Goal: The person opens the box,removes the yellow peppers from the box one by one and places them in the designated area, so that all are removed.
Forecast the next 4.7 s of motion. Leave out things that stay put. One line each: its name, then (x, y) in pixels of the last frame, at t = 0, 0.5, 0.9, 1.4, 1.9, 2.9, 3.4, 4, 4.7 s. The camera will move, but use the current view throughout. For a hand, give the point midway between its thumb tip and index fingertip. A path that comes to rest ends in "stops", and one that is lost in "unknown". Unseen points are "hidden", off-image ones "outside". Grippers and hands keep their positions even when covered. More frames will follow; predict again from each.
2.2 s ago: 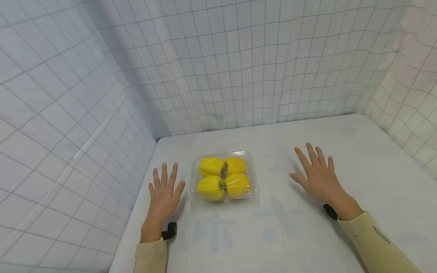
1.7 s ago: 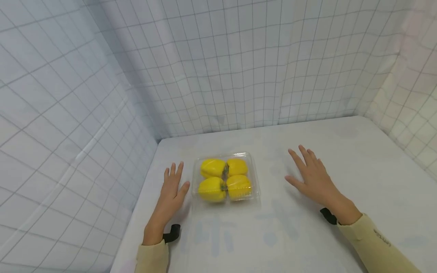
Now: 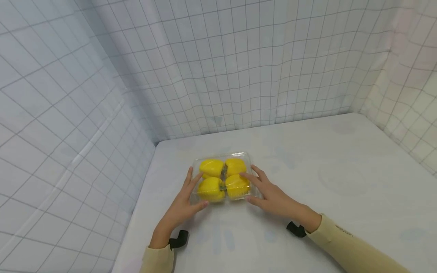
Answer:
clear plastic clamshell box: (224, 180) (223, 179) (224, 179) (224, 179) (223, 179) (222, 177) (222, 173) (220, 168) (221, 164)
left hand: (199, 188) (194, 187) (191, 188) (190, 188) (187, 186) (183, 175) (180, 165) (180, 158) (182, 157)
right hand: (237, 186) (237, 185) (238, 185) (239, 185) (239, 183) (242, 169) (242, 156) (241, 146) (242, 145)

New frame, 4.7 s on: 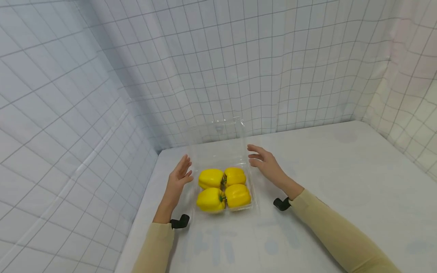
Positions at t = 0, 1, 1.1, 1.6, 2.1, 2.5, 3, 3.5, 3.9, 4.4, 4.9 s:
left hand: (183, 164) (187, 170) (187, 170) (187, 170) (186, 175) (183, 183) (188, 187) stops
right hand: (242, 153) (240, 159) (240, 159) (241, 160) (237, 157) (231, 164) (225, 170) (222, 173) (220, 172) stops

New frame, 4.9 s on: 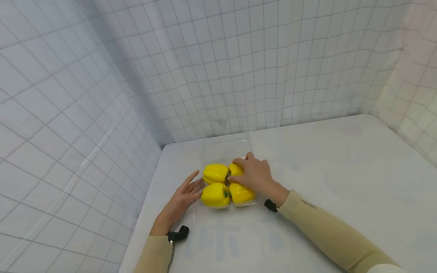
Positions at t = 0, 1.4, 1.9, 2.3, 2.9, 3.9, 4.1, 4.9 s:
yellow bell pepper: (239, 171) (237, 167) (237, 166) (239, 164) (250, 160) (277, 165) (281, 168) (287, 171)
right hand: (224, 170) (224, 166) (224, 163) (226, 160) (240, 155) (270, 159) (274, 162) (283, 163)

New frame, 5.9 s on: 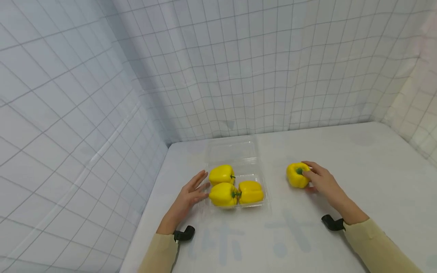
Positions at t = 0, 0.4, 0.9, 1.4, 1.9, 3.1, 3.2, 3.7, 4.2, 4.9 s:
right hand: (295, 167) (298, 164) (299, 160) (297, 155) (289, 151) (258, 157) (255, 158) (243, 164) (235, 175) (234, 189)

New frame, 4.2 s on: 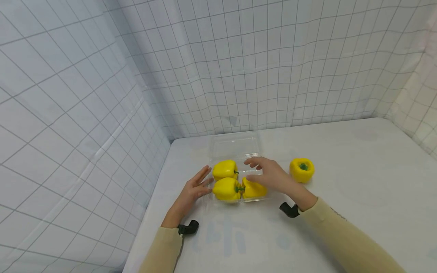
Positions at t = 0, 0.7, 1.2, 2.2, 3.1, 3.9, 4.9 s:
yellow bell pepper: (255, 187) (254, 187) (254, 186) (254, 180) (256, 171) (262, 168) (272, 167)
right hand: (238, 171) (238, 185) (238, 185) (238, 182) (243, 172) (250, 168) (259, 165)

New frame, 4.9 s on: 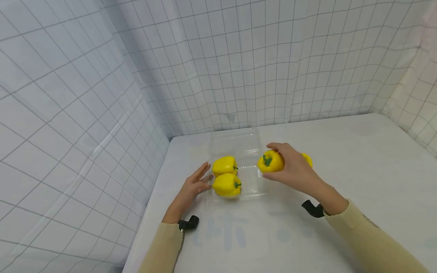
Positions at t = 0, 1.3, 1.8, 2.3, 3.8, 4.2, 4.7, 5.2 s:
yellow bell pepper: (271, 162) (300, 159) (313, 164) (315, 172) (307, 181) stops
right hand: (258, 161) (287, 158) (299, 162) (302, 169) (297, 174) stops

